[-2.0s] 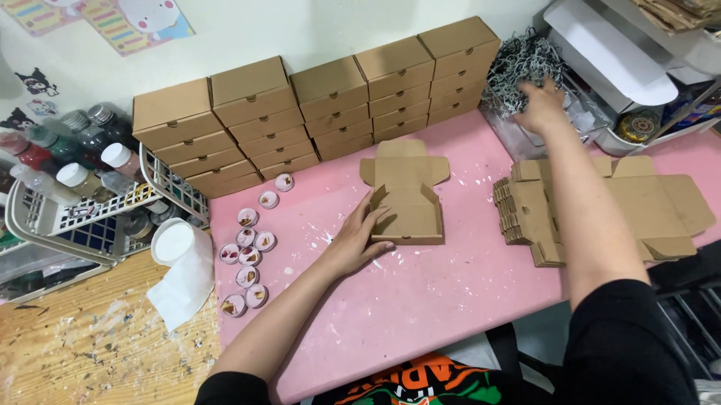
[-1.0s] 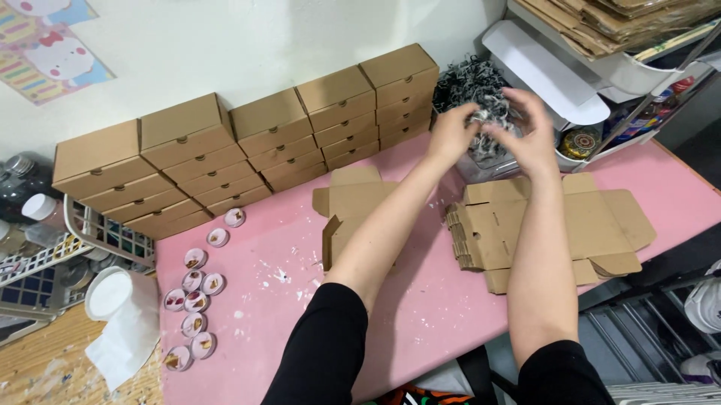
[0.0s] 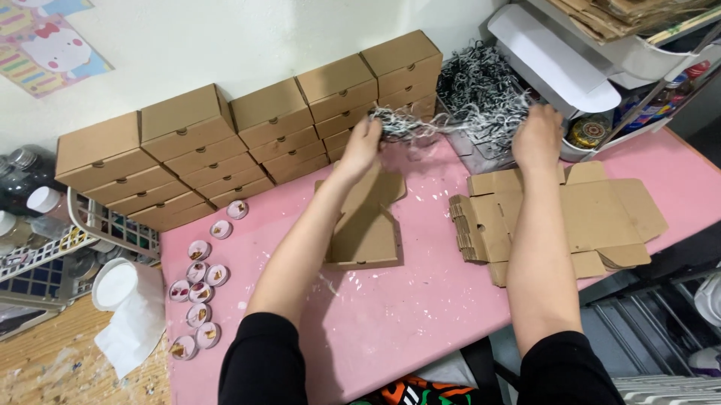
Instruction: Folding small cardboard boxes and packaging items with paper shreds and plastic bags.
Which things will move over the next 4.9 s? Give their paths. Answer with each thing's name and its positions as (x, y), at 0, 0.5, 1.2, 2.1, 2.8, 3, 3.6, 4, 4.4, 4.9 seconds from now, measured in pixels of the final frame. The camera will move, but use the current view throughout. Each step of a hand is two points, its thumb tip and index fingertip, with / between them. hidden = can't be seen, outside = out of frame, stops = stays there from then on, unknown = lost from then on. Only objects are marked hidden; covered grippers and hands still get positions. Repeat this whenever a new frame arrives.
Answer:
clump of black-and-white paper shreds: (400, 125) (346, 170) (340, 234) (346, 252) (355, 252) (356, 252) (362, 243) stops
left hand: (379, 119)/(384, 127) (328, 152)/(337, 162) (329, 228)/(329, 213) (329, 264)/(336, 247) (348, 269)/(356, 252) (345, 257)/(349, 241) (357, 264)/(368, 251) (360, 262)/(368, 248) (360, 261)/(367, 240) (365, 264)/(369, 240)
right hand: (525, 126)/(530, 115) (410, 200)/(398, 139) (361, 239)/(347, 214) (369, 256)/(361, 241) (369, 250)/(373, 245) (369, 242)/(381, 242) (485, 137)/(484, 130) (459, 151)/(463, 133) (464, 144)/(470, 122) (479, 131)/(480, 129)

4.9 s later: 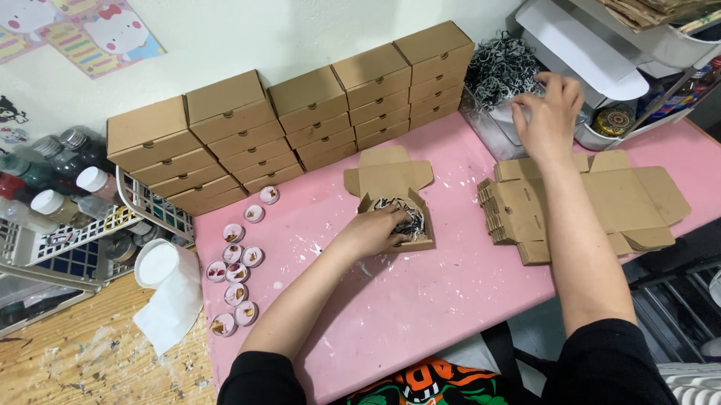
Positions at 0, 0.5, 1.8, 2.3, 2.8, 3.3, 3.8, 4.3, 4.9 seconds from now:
clump of black-and-white paper shreds: (404, 219) (404, 221) (376, 228) stops
small clear plastic bag: (509, 116) (460, 107) (384, 192) (385, 207) (393, 224) (358, 321) (343, 330) (344, 287) (358, 253)
left hand: (403, 241)/(406, 219) (403, 234)/(409, 210) (387, 189)/(379, 191) (390, 198)/(380, 195) (388, 211)/(387, 200) (363, 195)/(361, 190) (357, 223)/(355, 213) (347, 247)/(346, 241) (342, 243)/(338, 220)
right hand: (517, 111)/(519, 110) (499, 103)/(499, 97) (404, 191)/(400, 167) (402, 202)/(410, 195) (405, 215)/(404, 211) (397, 234)/(384, 210) (356, 344)/(336, 326) (350, 315)/(341, 282) (361, 262)/(354, 215)

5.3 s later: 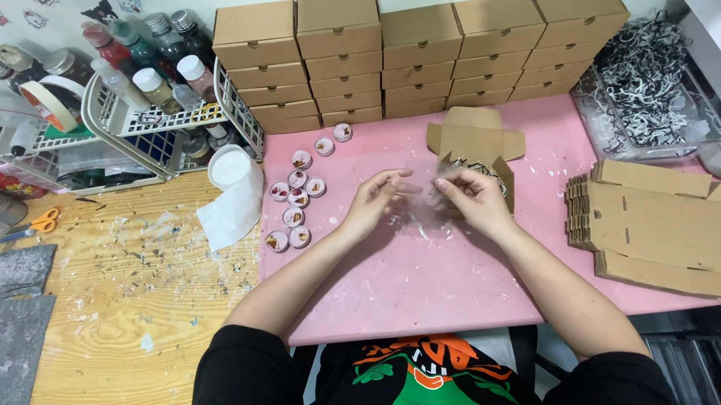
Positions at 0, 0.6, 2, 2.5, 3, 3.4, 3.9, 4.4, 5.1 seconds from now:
small clear plastic bag: (426, 198) (431, 222) (434, 232) (410, 202) (413, 243) (411, 242) (424, 240) (489, 225) (498, 219)
pink tealight candle: (342, 132) (342, 132) (342, 132) (342, 132) (342, 132) (343, 126) (425, 131) (493, 167) (502, 191)
left hand: (398, 184)/(410, 173) (413, 195)/(414, 174) (415, 216)/(417, 206) (390, 177)/(391, 180) (407, 214)/(409, 212) (410, 218)/(412, 215) (409, 217)/(416, 217) (457, 204)/(464, 201) (474, 201)/(478, 196)
right hand: (441, 191)/(436, 182) (432, 202)/(437, 206) (432, 222)/(431, 211) (438, 223)/(437, 222) (364, 146)/(369, 121) (341, 140)/(358, 126) (428, 156)/(422, 125) (494, 181)/(487, 148) (494, 191)/(481, 183)

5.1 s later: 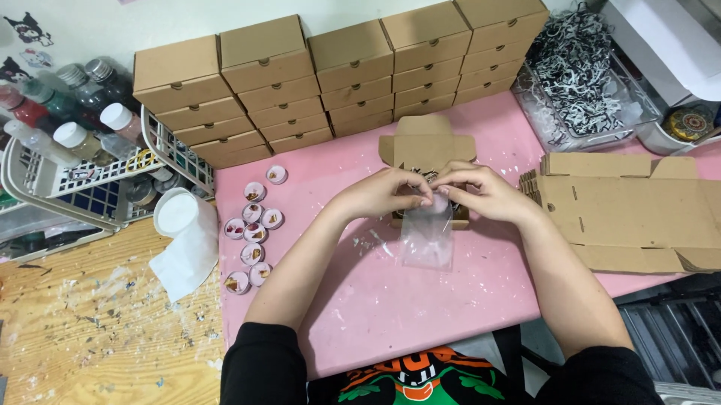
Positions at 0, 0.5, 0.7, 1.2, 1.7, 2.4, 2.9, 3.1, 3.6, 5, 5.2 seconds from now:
small brown cardboard box: (428, 183) (428, 183) (428, 183) (428, 183) (430, 188) (430, 189) (427, 188) (429, 192) (415, 180) stops
small clear plastic bag: (428, 234) (430, 202) (435, 190) (430, 169) (425, 190) (417, 191) (417, 191) (417, 191) (417, 191) hidden hidden
pink tealight candle: (437, 200) (435, 196) (435, 200) (437, 184) (438, 195) (424, 192) (424, 192) (424, 192) (424, 192) hidden hidden
left hand: (426, 207)/(430, 201) (429, 188)/(423, 177) (428, 177)/(419, 169) (410, 167)/(396, 150) (420, 238)/(389, 171) (420, 236)/(395, 176) (413, 235)/(395, 176) (415, 229)/(377, 169) (402, 209)/(375, 164) (390, 192)/(383, 169) (391, 192)/(382, 171)
right hand: (445, 193)/(431, 187) (447, 185)/(441, 179) (453, 174)/(445, 167) (449, 179)/(447, 155) (444, 190)/(431, 174) (457, 171)/(461, 164) (456, 171)/(463, 154) (453, 170)/(473, 147) (456, 176)/(447, 158) (433, 189)/(434, 163) (433, 191)/(434, 166)

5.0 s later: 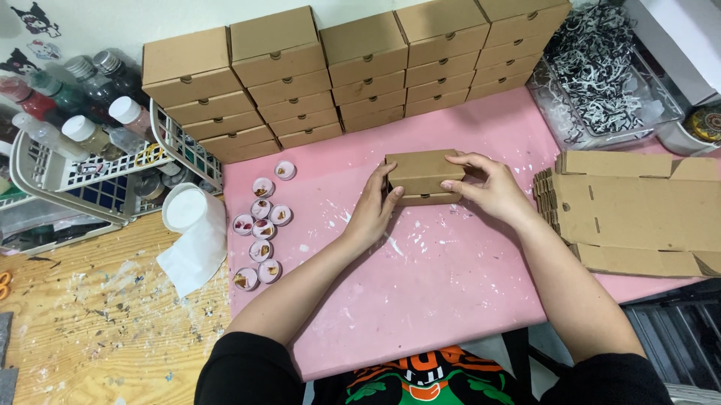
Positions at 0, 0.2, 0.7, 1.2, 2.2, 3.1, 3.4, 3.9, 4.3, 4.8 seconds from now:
small brown cardboard box: (424, 177) (424, 177) (419, 176) (417, 163) (361, 21) (369, 22) stops
small brown cardboard box: (642, 211) (642, 211) (642, 211) (642, 211) (642, 211) (670, 215) (676, 213) (471, 153) (446, 181) (432, 191)
left hand: (401, 188)/(394, 164) (402, 189)/(393, 166) (412, 203)/(384, 165) (404, 192)/(385, 160) (311, 88)/(288, 31) (540, 222)/(550, 181) (542, 225)/(553, 201) (441, 149)/(460, 154) (391, 226)/(386, 154) (413, 226)/(402, 173)
right hand: (446, 187)/(447, 160) (445, 188)/(447, 162) (445, 182)/(442, 168) (438, 192)/(441, 151) (375, 41)/(387, 3) (549, 174)/(564, 190) (581, 167)/(585, 166) (458, 220)/(449, 199) (439, 240)/(428, 232) (484, 231)/(466, 173)

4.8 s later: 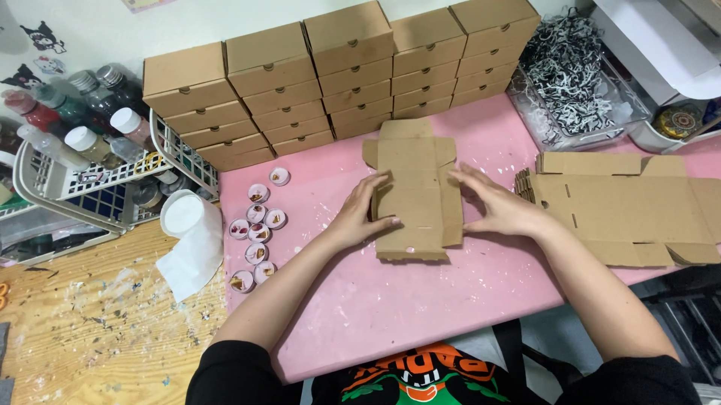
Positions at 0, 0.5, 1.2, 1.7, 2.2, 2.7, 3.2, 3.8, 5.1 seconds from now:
small brown cardboard box: (412, 191) (415, 200) (414, 196) (416, 198) (418, 198) (426, 193) (465, 174) stops
clump of black-and-white paper shreds: hidden hidden hidden hidden hidden hidden (589, 98) (597, 87) (454, 158)
left hand: (398, 227)/(386, 176) (398, 269)/(392, 183) (405, 240)/(395, 184) (407, 241)/(394, 223) (406, 243)/(394, 233) (408, 235)/(402, 222) (441, 221)/(442, 180) (583, 88)/(588, 63) (455, 148)/(452, 137)
right hand: (465, 229)/(445, 174) (426, 233)/(428, 188) (453, 193)/(431, 178) (430, 230)/(436, 217) (431, 240)/(444, 232) (489, 167)/(494, 134) (588, 107)/(597, 96) (606, 82)/(636, 50) (472, 161)/(467, 130)

